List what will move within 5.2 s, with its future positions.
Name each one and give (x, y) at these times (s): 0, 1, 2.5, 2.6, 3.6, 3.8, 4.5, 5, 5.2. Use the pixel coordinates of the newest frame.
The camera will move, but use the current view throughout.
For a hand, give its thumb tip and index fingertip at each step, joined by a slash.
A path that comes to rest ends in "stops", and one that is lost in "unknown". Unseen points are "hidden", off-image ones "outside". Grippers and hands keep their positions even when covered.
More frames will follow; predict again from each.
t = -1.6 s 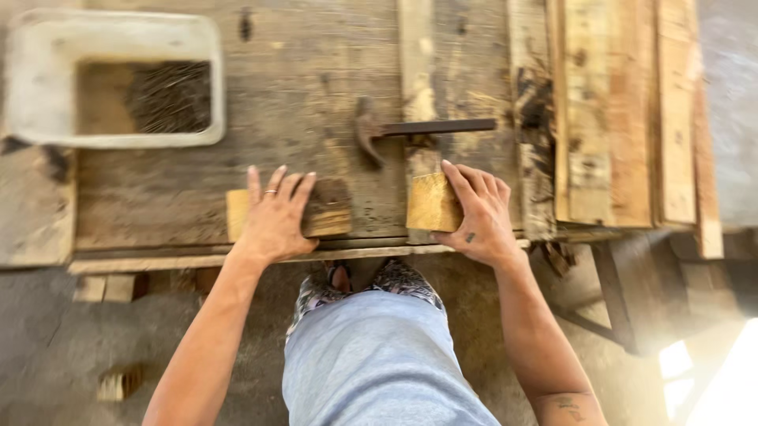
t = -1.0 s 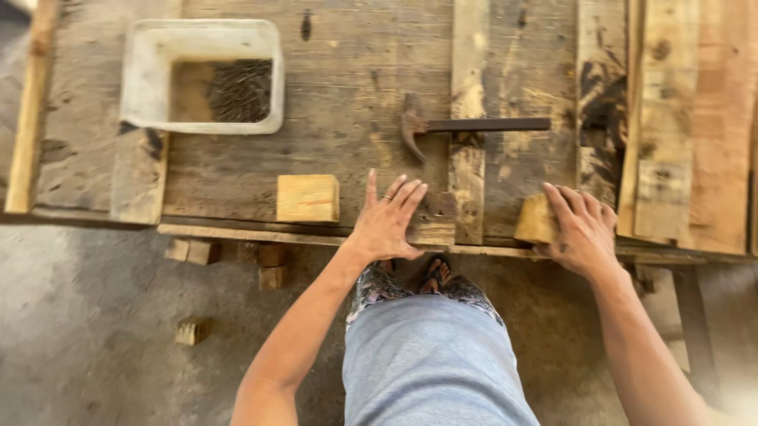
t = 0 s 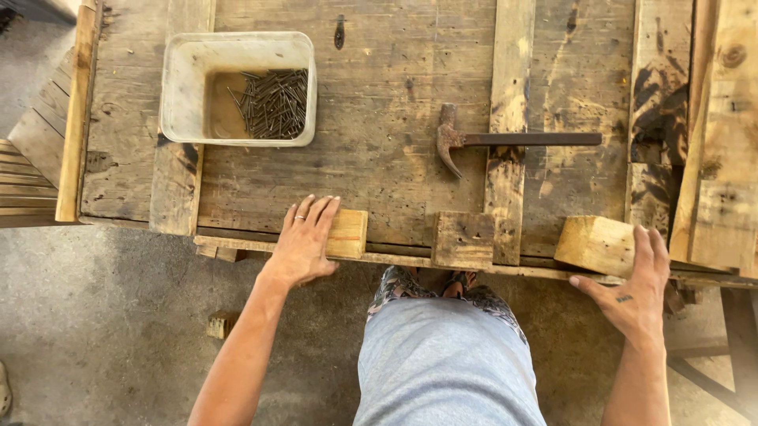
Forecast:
yellow wooden block with orange grain: (340, 233) (351, 250) (300, 213) stops
pale yellow wooden block: (597, 245) (614, 262) (548, 233) (548, 233) (547, 213) (563, 216) hidden hidden hidden
long pale knotted plank: (731, 130) (731, 130) (668, 143) (597, 188) (537, 256) (524, 254) (568, 255) stops
left hand: (331, 266)/(337, 193) (345, 288)/(349, 220) (435, 230)/(423, 210) (422, 216)/(417, 199) (545, 284)/(527, 218) (537, 272)/(560, 202) (536, 281)/(551, 222) stops
right hand: (573, 281)/(644, 229) (584, 296)/(651, 255) (633, 278)/(658, 215) (625, 282)/(639, 218) (566, 290)/(617, 213) (560, 272)/(607, 205) (581, 282)/(600, 220) stops

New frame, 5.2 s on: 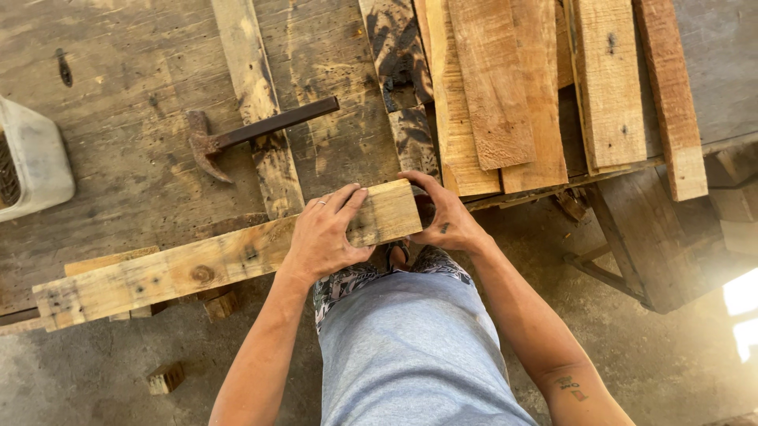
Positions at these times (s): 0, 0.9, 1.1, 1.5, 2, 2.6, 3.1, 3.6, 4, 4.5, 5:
pale yellow wooden block: hidden hidden hidden hidden (401, 206) (404, 203) (402, 195) (400, 188) (406, 188) hidden hidden
long pale knotted plank: (231, 256) (234, 257) (231, 258) (235, 264) (248, 260) (243, 262) (244, 264) (239, 259) (240, 260) (252, 249) (239, 252)
rusty claw hammer: (250, 131) (250, 131) (250, 131) (250, 131) (250, 131) (250, 131) (250, 131) (250, 131) (250, 131) (250, 131) (273, 130)
left hand: (369, 247)/(363, 189) (364, 252)/(362, 191) (365, 252)/(362, 193) (367, 252)/(359, 195) (361, 256)/(354, 198) (368, 255)/(359, 198) (372, 257)/(364, 201) (382, 251)/(372, 194) (387, 251)/(377, 193) (397, 242)/(378, 177) (7, 181)/outside
right hand: (403, 240)/(402, 173) (407, 239)/(402, 175) (408, 240)/(404, 174) (410, 242)/(400, 179) (404, 248)/(423, 188) (412, 237)/(415, 221) (416, 238)/(419, 222) (425, 233)/(426, 218) (431, 231)/(433, 217) (413, 154)/(415, 128) (316, 132)/(317, 108)

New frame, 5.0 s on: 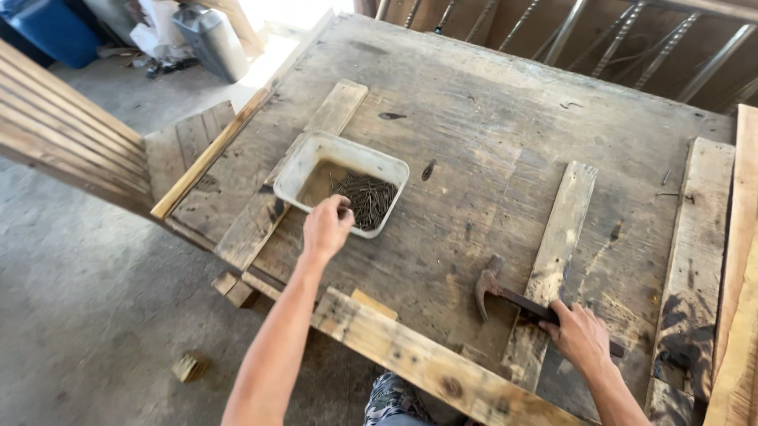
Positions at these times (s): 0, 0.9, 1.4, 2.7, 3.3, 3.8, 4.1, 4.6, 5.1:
rusty claw hammer: (533, 308) (653, 410) outside outside outside outside outside outside outside
steel nail: hidden (358, 180) (432, 244) outside outside outside outside stops
left hand: (353, 210)/(351, 201) (372, 178)/(375, 176) (431, 223)/(435, 222) outside outside outside outside (617, 415)/(623, 408) outside/(610, 417)
right hand: (540, 321)/(552, 305) outside outside outside outside outside outside outside outside

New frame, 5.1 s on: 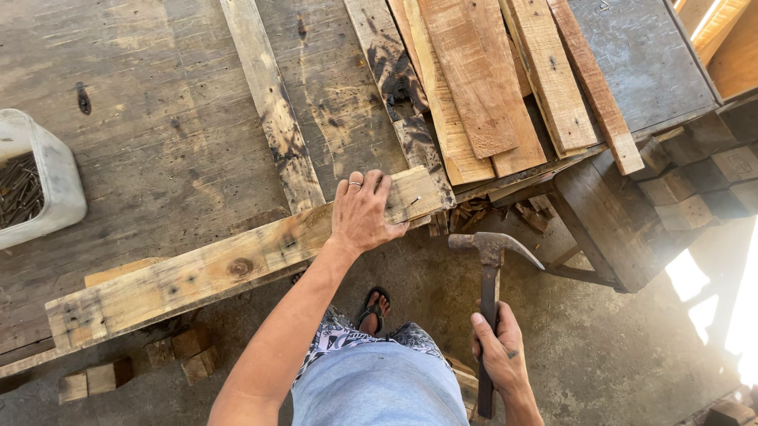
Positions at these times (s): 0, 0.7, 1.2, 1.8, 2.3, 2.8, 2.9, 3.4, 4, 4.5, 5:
rusty claw hammer: (489, 298) (521, 265) (470, 245) (535, 245) (683, 315) (673, 273) (700, 307) (551, 236) (507, 237) (460, 237) (462, 238)
left hand: (402, 228)/(384, 180) (403, 227)/(386, 178) (405, 231)/(386, 179) (409, 228)/(390, 179) (409, 231)/(390, 181) (409, 229)/(390, 178) (409, 228)/(390, 179) (409, 227)/(391, 178) (411, 227)/(391, 176) (409, 226)/(390, 175) (379, 171)/(360, 141)
right hand: (475, 314)/(476, 308) (501, 294)/(506, 280) (461, 264)/(473, 251) (489, 254)/(504, 244) (729, 332)/(743, 303) (640, 286)/(641, 263) (751, 322)/outside (532, 259)/(540, 249) (494, 266)/(502, 266) (459, 266)/(471, 260) (450, 263)/(465, 262)

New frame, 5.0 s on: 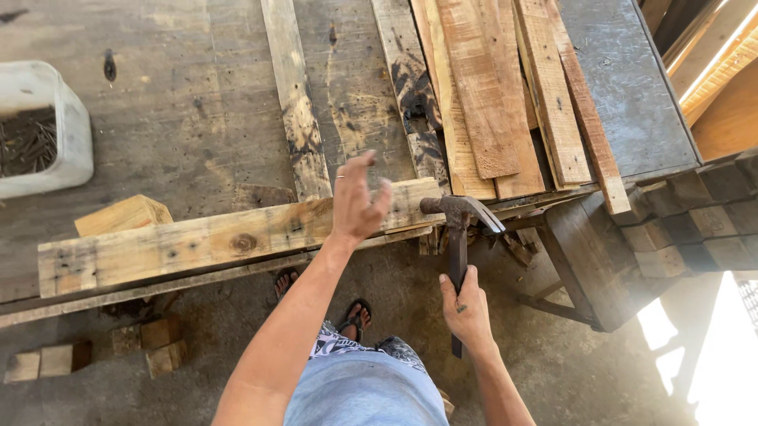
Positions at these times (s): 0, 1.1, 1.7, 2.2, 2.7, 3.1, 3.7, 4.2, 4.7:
yellow wooden block with orange grain: (123, 217) (102, 218) (118, 241) (130, 240) (125, 239) (120, 238) (114, 237) hidden hidden
long pale knotted plank: (257, 233) (257, 233) (257, 233) (257, 233) (257, 233) (260, 235) (270, 233) (275, 231) (286, 232)
rusty claw hammer: (457, 254) (469, 253) (372, 350) (274, 329) (298, 341) (261, 314) (248, 302) (256, 312) (268, 323)
left hand: (388, 178)/(375, 146) (152, 188)/(141, 178) (192, 227)/(210, 223) (197, 226)/(213, 225) (87, 285)/(108, 211) (155, 299)/(135, 232) (158, 296)/(139, 231) (152, 299)/(148, 234) (151, 247)/(167, 230)
right hand: (442, 277)/(457, 278) (449, 270)/(455, 274) (346, 371)/(351, 373) (263, 359)/(282, 362) (284, 359)/(288, 365) (254, 327)/(253, 334) (239, 312)/(239, 318) (247, 325)/(251, 332) (262, 335)/(263, 341)

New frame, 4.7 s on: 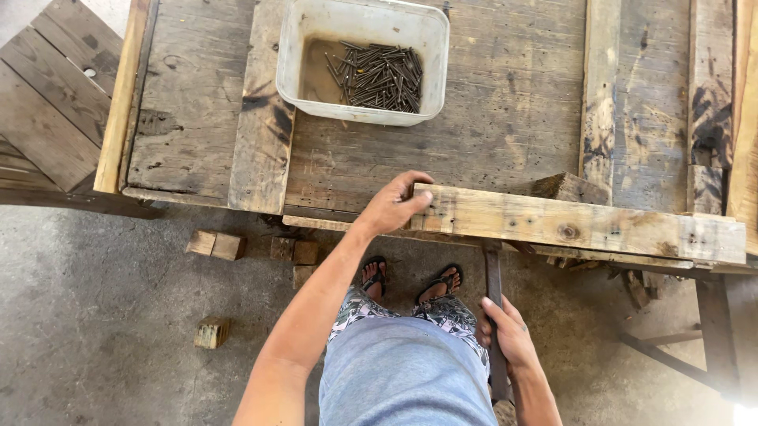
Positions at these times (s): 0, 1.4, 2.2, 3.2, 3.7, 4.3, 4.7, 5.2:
rusty claw hammer: (494, 293) (488, 300) (511, 276) (507, 276) (545, 317) (505, 278) (502, 279) (508, 279)
steel nail: hidden hidden (370, 191) (440, 214) (442, 219) stops
left hand: (428, 195)/(431, 183) (432, 196)/(438, 185) (365, 181)/(369, 166) (438, 216)/(440, 209) (438, 221)/(442, 195) (435, 247)/(438, 178) (427, 242)/(428, 180) (427, 245)/(420, 173)
right hand: (487, 303)/(483, 307) (474, 327)/(484, 321) (495, 299)/(510, 301) (490, 300)/(505, 302) (507, 316)/(524, 316) (493, 302)/(508, 298) (488, 303)/(504, 303) (492, 303)/(508, 306)

